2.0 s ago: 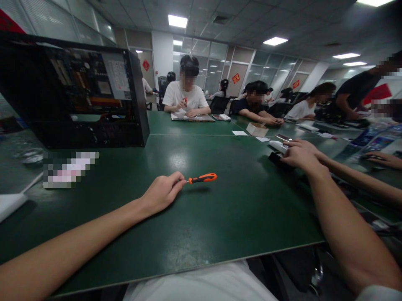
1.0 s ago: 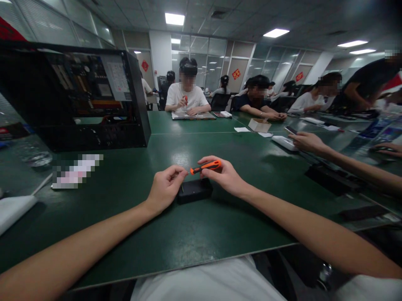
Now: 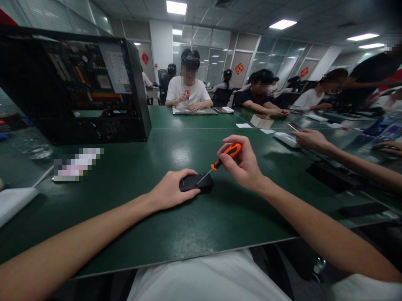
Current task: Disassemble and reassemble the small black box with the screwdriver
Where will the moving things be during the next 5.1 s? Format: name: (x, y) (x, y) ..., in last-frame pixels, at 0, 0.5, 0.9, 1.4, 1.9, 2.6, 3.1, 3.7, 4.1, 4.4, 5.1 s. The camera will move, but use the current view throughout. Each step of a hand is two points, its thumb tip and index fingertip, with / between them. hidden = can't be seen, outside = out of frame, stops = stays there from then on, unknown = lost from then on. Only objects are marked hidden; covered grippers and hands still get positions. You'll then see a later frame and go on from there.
orange and black screwdriver: (219, 162) (200, 159) (199, 159) (201, 163) (200, 163) (199, 160) (205, 159) (211, 150) stops
left hand: (198, 192)/(198, 178) (198, 192)/(198, 178) (197, 192)/(197, 178) (197, 192)/(198, 178) (196, 193)/(198, 178) (196, 184)/(198, 186) (198, 191)/(201, 178) stops
right hand: (220, 157)/(222, 142) (197, 157)/(191, 160) (199, 162)/(191, 168) (195, 162)/(194, 168) (195, 160)/(191, 168) (197, 157)/(198, 158) (204, 157)/(206, 158) (207, 148)/(210, 148) (211, 151)/(204, 151) (209, 151)/(200, 150) (207, 154)/(197, 155)

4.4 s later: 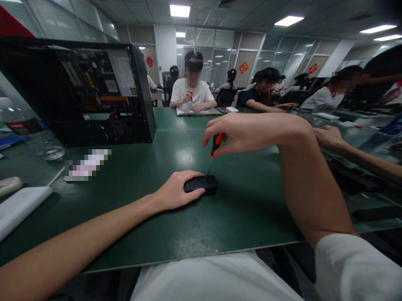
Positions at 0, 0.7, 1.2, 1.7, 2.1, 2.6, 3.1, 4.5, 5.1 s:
orange and black screwdriver: (214, 150) (213, 152) (211, 153) (208, 154) (211, 153) (212, 152) (215, 153) (241, 168) (241, 172)
right hand: (214, 150)/(205, 149) (212, 153)/(202, 155) (206, 154)/(197, 156) (209, 154)/(205, 157) (211, 153)/(207, 156) (215, 150)/(200, 160) (218, 152)/(202, 157) (235, 175)/(231, 178) (236, 179)/(231, 180)

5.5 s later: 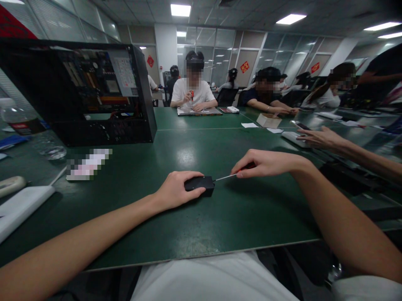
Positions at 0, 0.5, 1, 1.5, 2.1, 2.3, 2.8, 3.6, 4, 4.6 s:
orange and black screwdriver: (242, 172) (242, 172) (243, 171) (242, 172) (240, 174) (233, 178) (228, 179) (226, 179) (228, 172) (229, 171)
right hand: (237, 179)/(232, 180) (237, 180)/(232, 180) (238, 179)/(233, 180) (238, 180)/(232, 181) (233, 183)/(227, 183) (229, 186)/(221, 187) (223, 187)/(216, 188) (220, 188)/(216, 189) (223, 180)/(218, 179) (223, 179)/(219, 179)

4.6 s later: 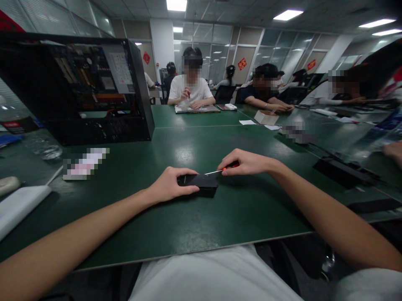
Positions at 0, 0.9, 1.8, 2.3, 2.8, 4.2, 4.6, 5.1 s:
orange and black screwdriver: (227, 167) (223, 172) (219, 174) (222, 171) (219, 169) (215, 168) (218, 170) (218, 170)
flat black box lid: (199, 181) (199, 180) (199, 180) (198, 176) (195, 171) (184, 169) (183, 169) (183, 166)
left hand: (199, 190)/(199, 178) (198, 190)/(199, 178) (199, 190)/(199, 178) (198, 185)/(198, 174) (196, 178)/(196, 169) (180, 166)/(180, 168) (180, 163)/(180, 166) (182, 162)/(182, 161)
right hand: (222, 175)/(218, 176) (215, 180)/(208, 179) (212, 177)/(204, 177) (217, 174)/(211, 175) (214, 173)/(212, 172) (211, 169)/(209, 167) (199, 191)/(195, 171) (196, 196)/(186, 176)

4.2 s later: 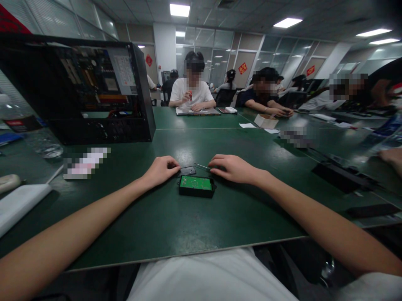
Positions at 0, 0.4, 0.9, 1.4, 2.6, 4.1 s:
small black box with green circuit board: (196, 186) (194, 188) (194, 188) (239, 138) (295, 152) (295, 156)
flat black box lid: (184, 171) (183, 170) (183, 167) (181, 163) (185, 160) (217, 146)
left hand: (180, 168)/(180, 169) (181, 165)/(180, 167) (183, 164)/(183, 162) (182, 162)/(182, 157) (183, 161)/(181, 157) (189, 162)/(190, 160)
right hand: (211, 171)/(209, 169) (199, 193)/(195, 173) (196, 198)/(186, 178) (239, 142)/(239, 131) (285, 142)/(289, 138) (220, 150)/(213, 142)

